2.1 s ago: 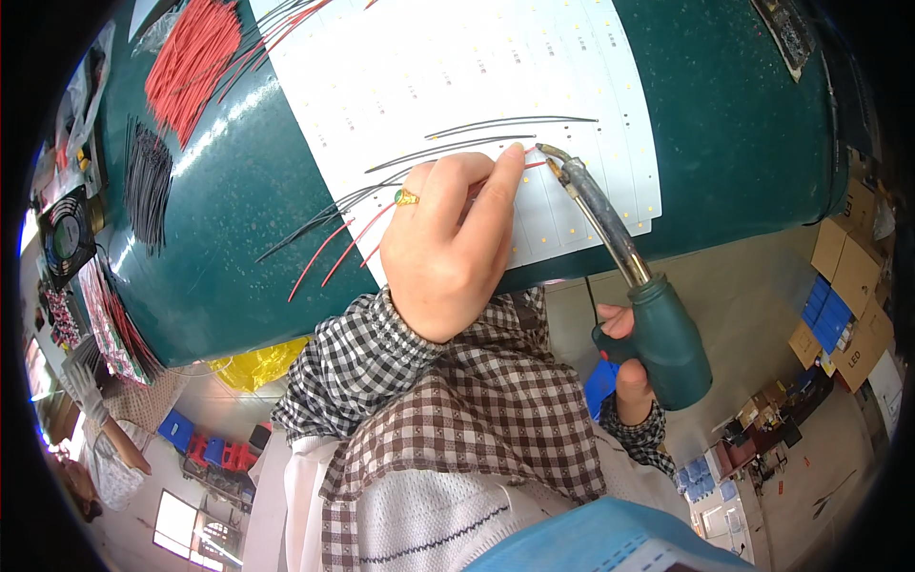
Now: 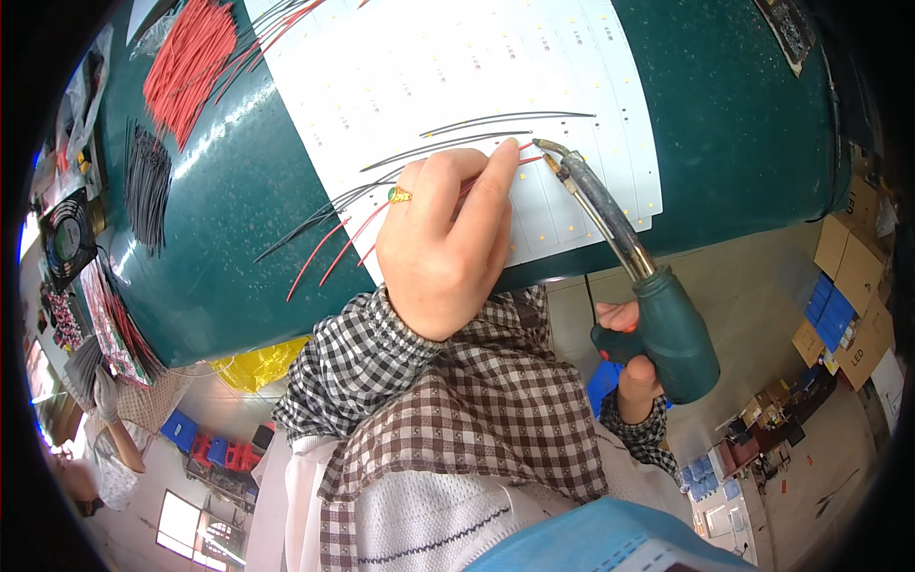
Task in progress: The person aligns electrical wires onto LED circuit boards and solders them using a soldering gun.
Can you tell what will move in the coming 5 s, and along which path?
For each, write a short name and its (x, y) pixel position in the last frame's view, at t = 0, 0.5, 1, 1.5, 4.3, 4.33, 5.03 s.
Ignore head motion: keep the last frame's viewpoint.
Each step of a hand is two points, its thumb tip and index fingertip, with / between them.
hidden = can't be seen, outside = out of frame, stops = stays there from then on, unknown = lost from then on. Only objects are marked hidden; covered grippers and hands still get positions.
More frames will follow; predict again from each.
green soldering gun: (659, 295) (671, 300) (708, 298) (709, 294) hidden hidden outside
white LED circuit board panel: (455, 74) (455, 74) (455, 74) (455, 74) (455, 74) (455, 74) (426, 47)
right hand: (635, 383)/(619, 312) (646, 395)/(625, 307) (688, 380)/(657, 299) (689, 383)/(664, 287) unknown

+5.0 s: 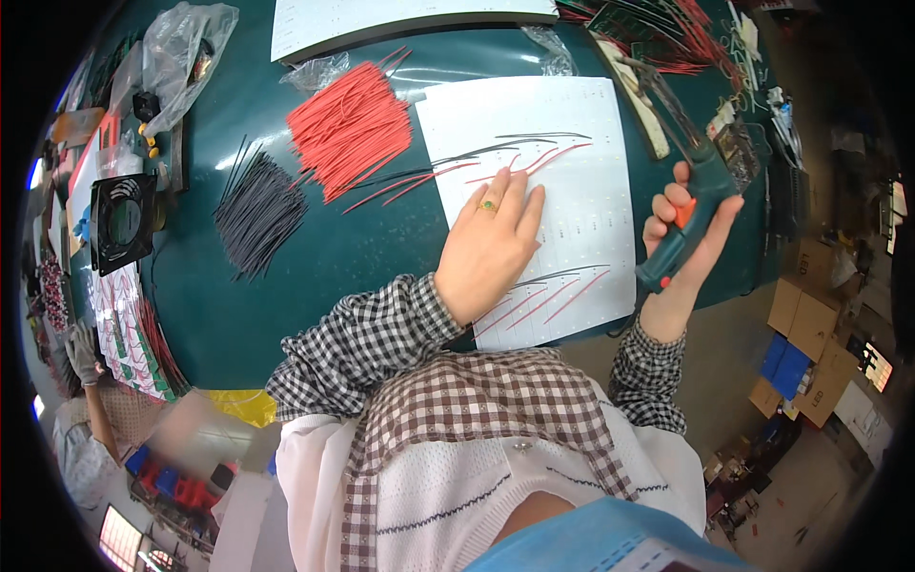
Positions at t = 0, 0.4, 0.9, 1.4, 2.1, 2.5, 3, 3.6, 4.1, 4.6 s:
green soldering gun: (708, 174) (657, 139) (616, 124) (614, 128) (638, 133) (655, 198) (601, 247) (572, 247) (568, 253) (607, 254)
thin black wire: hidden hidden (389, 173) (396, 172) (406, 171) (417, 169) (429, 168) stops
left hand: (529, 241)/(536, 188) (545, 230)/(556, 187) (479, 234)/(484, 193) (428, 138)/(425, 133) (393, 179)/(387, 171) (430, 181)/(435, 166) (438, 170)/(438, 164) (435, 173)/(437, 164) (435, 173)/(436, 164) (435, 175)/(432, 170)
right hand: (742, 207)/(674, 163) (699, 162)/(625, 135) (664, 149)/(585, 123) (662, 154)/(586, 127) (690, 171)/(605, 134) (699, 257)/(621, 192) (600, 294)/(577, 252) (563, 293)/(548, 278) (553, 303)/(548, 286) (607, 299)/(582, 266)

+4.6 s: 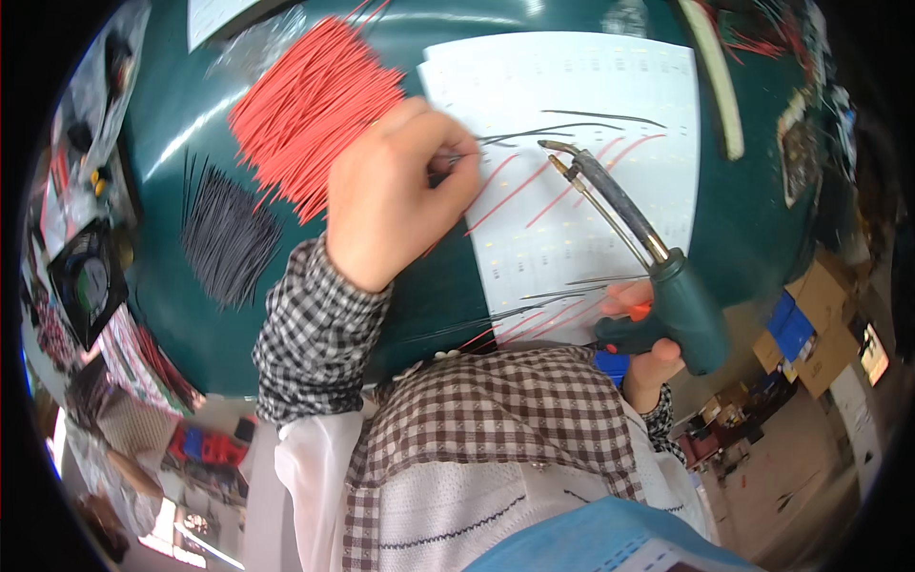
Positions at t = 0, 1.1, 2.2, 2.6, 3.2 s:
green soldering gun: (675, 282) (807, 280) (800, 313) (803, 274) (808, 315)
thin black wire: (449, 156) (453, 135) stops
right hand: (673, 354)/(639, 276) (797, 282)/(812, 267) (804, 329)/(794, 302) (809, 281)/(795, 256) (805, 323)/(798, 301)

